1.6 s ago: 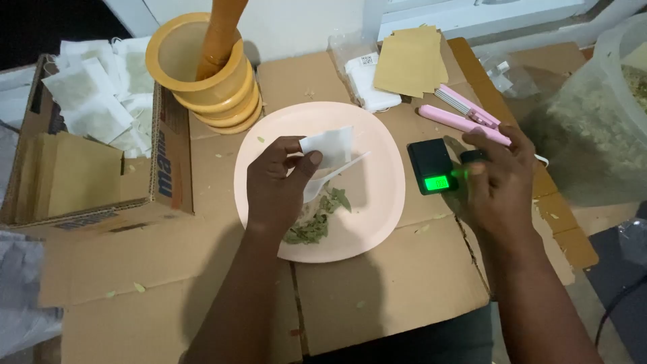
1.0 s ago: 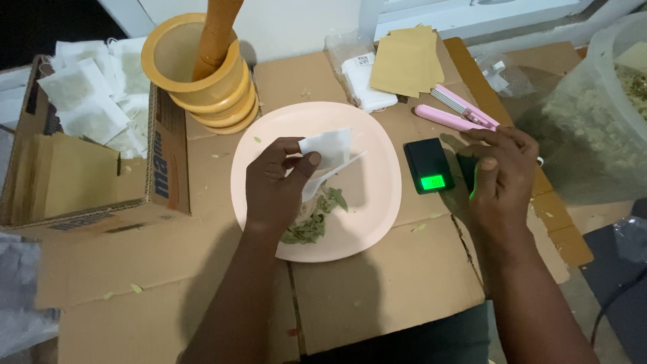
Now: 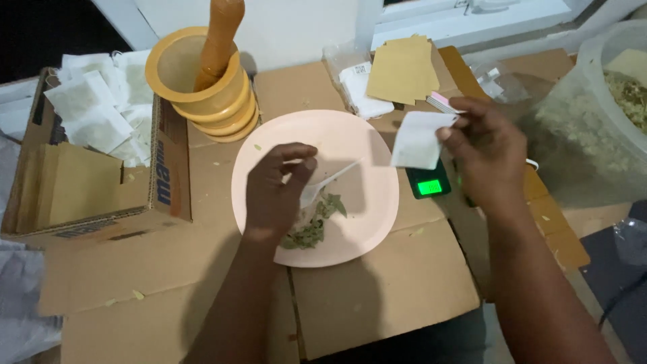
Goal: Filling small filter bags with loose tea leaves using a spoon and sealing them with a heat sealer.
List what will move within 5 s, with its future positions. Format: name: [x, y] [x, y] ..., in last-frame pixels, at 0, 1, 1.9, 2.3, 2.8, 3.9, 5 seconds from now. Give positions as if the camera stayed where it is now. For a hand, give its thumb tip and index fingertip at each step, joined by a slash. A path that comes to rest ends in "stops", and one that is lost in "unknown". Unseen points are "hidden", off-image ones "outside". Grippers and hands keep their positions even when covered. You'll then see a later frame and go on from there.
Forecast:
white filter tea bag: [420, 140] [426, 152] stops
left hand: [310, 157]/[313, 148] [300, 155]/[300, 147] [288, 148]/[288, 140] [290, 147]/[290, 140] [292, 150]/[293, 141] [293, 149]/[292, 139] [291, 149]/[294, 136]
right hand: [442, 131]/[453, 105] [442, 145]/[443, 127] [490, 126]/[492, 112] [491, 124]/[492, 111] [490, 123]/[491, 111] [487, 124]/[485, 114] [446, 125]/[449, 117]

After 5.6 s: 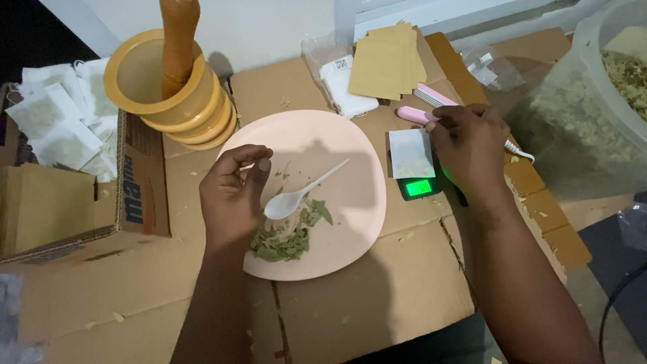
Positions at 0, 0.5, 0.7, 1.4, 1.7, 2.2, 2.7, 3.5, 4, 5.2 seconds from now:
white filter tea bag: [411, 154] [411, 154] [411, 154] [411, 154] [411, 154] [411, 154] [411, 154] [411, 154] [411, 146] [300, 162]
left hand: [264, 160]/[262, 146] [262, 160]/[262, 145] [263, 161]/[263, 146] [265, 160]/[263, 146] [263, 160]/[265, 146] [262, 161]/[262, 147] [264, 160]/[262, 146] [265, 159]/[264, 147] [260, 160]/[263, 147] [284, 170]/[288, 168]
right hand: [439, 119]/[440, 109] [444, 114]/[448, 104] [451, 112]/[451, 103] [452, 111]/[450, 101] [449, 110]/[448, 101] [441, 115]/[443, 104] [433, 121]/[436, 106] [429, 128]/[427, 108] [433, 117]/[440, 100] [317, 160]/[319, 125]

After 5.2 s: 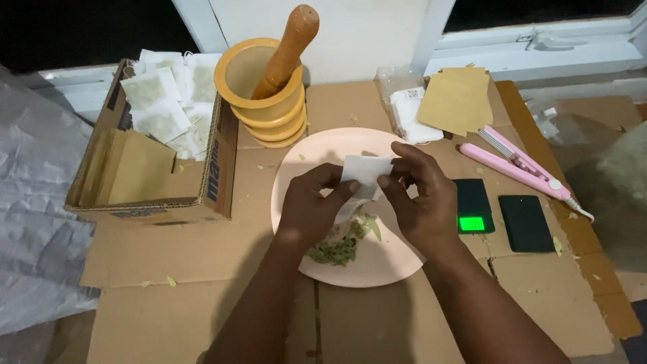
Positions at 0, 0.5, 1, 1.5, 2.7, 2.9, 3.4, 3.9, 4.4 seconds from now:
white filter tea bag: [365, 176] [360, 182] [333, 168] [339, 174] [352, 198] stops
pink heat sealer: [514, 165] [514, 165] [509, 159] [515, 161] [394, 181] stops
left hand: [353, 181]/[356, 179] [355, 181]/[348, 174] [335, 170]/[317, 188] [341, 173]/[335, 183] [345, 171]/[356, 172] [344, 177]/[353, 180] stops
right hand: [386, 177]/[398, 146] [380, 181]/[388, 155] [510, 165]/[518, 139] [510, 182]/[520, 164] [396, 198]/[399, 167] [397, 198]/[400, 168] stops

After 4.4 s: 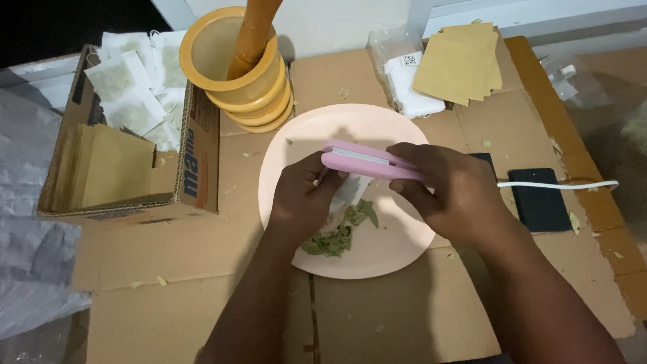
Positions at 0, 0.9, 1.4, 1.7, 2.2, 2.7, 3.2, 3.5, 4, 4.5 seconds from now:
left hand: [338, 165]/[348, 163] [348, 172]/[339, 135] [340, 171]/[339, 145] [349, 178]/[348, 152] [350, 177]/[347, 151] [355, 181]/[347, 143] [352, 181]/[348, 164] [352, 180]/[349, 165] [344, 173]/[348, 164] [352, 183]/[349, 174]
right hand: [395, 179]/[397, 147] [397, 177]/[396, 150] [394, 178]/[394, 151] [382, 183]/[384, 154] [370, 183]/[380, 157] [374, 180]/[379, 159] [377, 173]/[382, 154] stops

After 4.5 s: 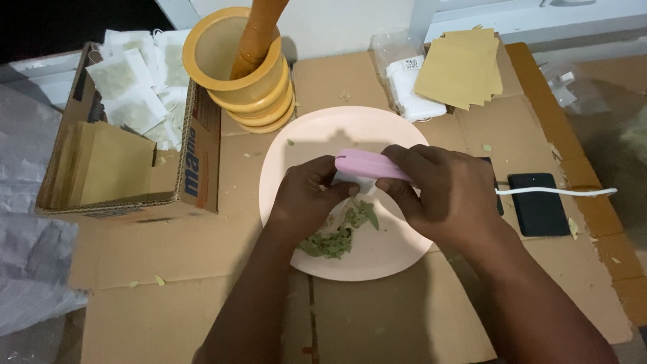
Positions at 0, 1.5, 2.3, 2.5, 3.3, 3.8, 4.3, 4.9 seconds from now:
left hand: [354, 184]/[350, 175] [360, 184]/[359, 171] [359, 174]/[358, 169] [357, 172]/[356, 171] [361, 172]/[358, 174] [357, 171]/[358, 172] stops
right hand: [380, 176]/[386, 156] [383, 177]/[387, 155] [382, 178]/[387, 156] [382, 178]/[388, 156] [379, 178]/[384, 158] [380, 176]/[385, 156] [381, 180]/[387, 157] [394, 177]/[398, 141]

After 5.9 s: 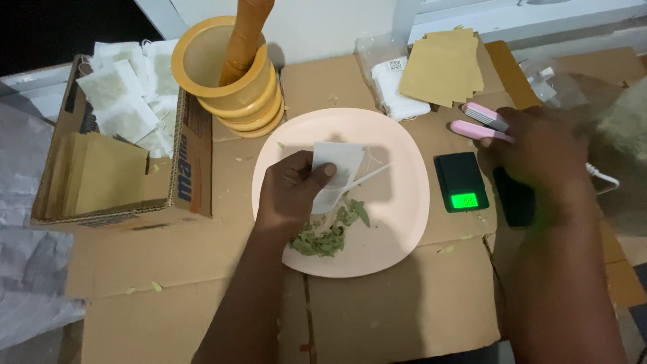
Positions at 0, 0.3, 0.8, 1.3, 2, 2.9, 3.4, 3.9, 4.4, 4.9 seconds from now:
white filter tea bag: [336, 171] [336, 170] [337, 168] [339, 174] [305, 213] [285, 272] stops
pink heat sealer: [497, 128] [492, 127] [507, 156] stops
kraft paper sachet: [435, 72] [435, 72] [435, 72] [435, 72] [435, 72] [436, 72] [443, 68] [453, 64] [456, 62] [297, 143]
left hand: [333, 166]/[328, 176] [331, 166]/[331, 175] [330, 161]/[337, 160] [340, 163]/[341, 150] [302, 207]/[296, 192] [273, 256]/[269, 232] [268, 258]/[264, 238] [267, 257]/[266, 240] [255, 245]/[257, 222] [278, 142]/[283, 135]
right hand: [483, 145]/[495, 129] [479, 139]/[500, 118] [358, 170]/[356, 147] [360, 172]/[360, 163] [381, 150]/[375, 138] [441, 115]/[432, 103] [459, 126]/[460, 95] [455, 130]/[481, 107] [512, 93]/[496, 77] [330, 161]/[329, 167]

